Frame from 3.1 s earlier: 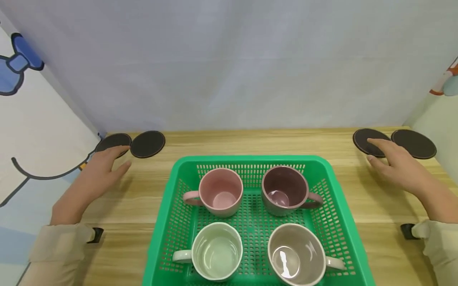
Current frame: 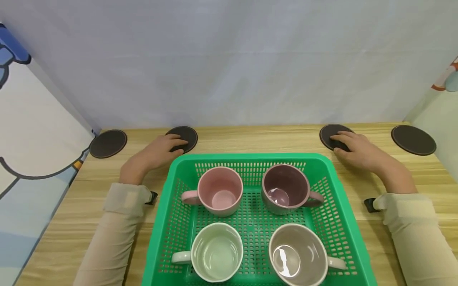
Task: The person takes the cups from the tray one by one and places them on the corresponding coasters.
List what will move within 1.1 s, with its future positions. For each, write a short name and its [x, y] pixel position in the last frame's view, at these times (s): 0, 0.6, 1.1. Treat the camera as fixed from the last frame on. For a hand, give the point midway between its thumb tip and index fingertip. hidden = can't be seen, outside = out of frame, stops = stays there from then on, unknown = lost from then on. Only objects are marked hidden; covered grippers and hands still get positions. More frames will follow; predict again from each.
round black coaster: [181, 139] [191, 139] [198, 139]
round black coaster: [338, 137] [329, 139] [325, 139]
left hand: [185, 146] [193, 148] [198, 147]
right hand: [324, 143] [317, 146] [314, 148]

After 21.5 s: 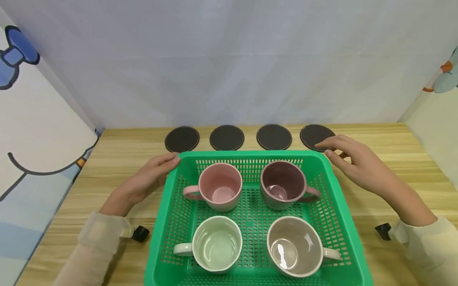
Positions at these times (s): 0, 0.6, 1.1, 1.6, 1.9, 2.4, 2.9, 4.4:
dark purple mug: [283, 184] [283, 184] [283, 184] [280, 184] [276, 185] [270, 183] [268, 181] [309, 138]
left hand: [186, 159] [180, 164] stops
right hand: [311, 150] [309, 170] [298, 188] [290, 192] [287, 191] [284, 189] [283, 181] [326, 143]

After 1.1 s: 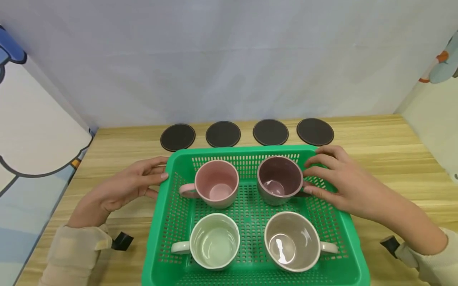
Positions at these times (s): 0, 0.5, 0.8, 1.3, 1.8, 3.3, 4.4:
dark purple mug: [280, 180] [277, 180] [274, 181] [267, 179] [265, 177] [305, 133] [325, 108]
right hand: [295, 184] [287, 188] [284, 187] [281, 185] [280, 177] [323, 138] [335, 113]

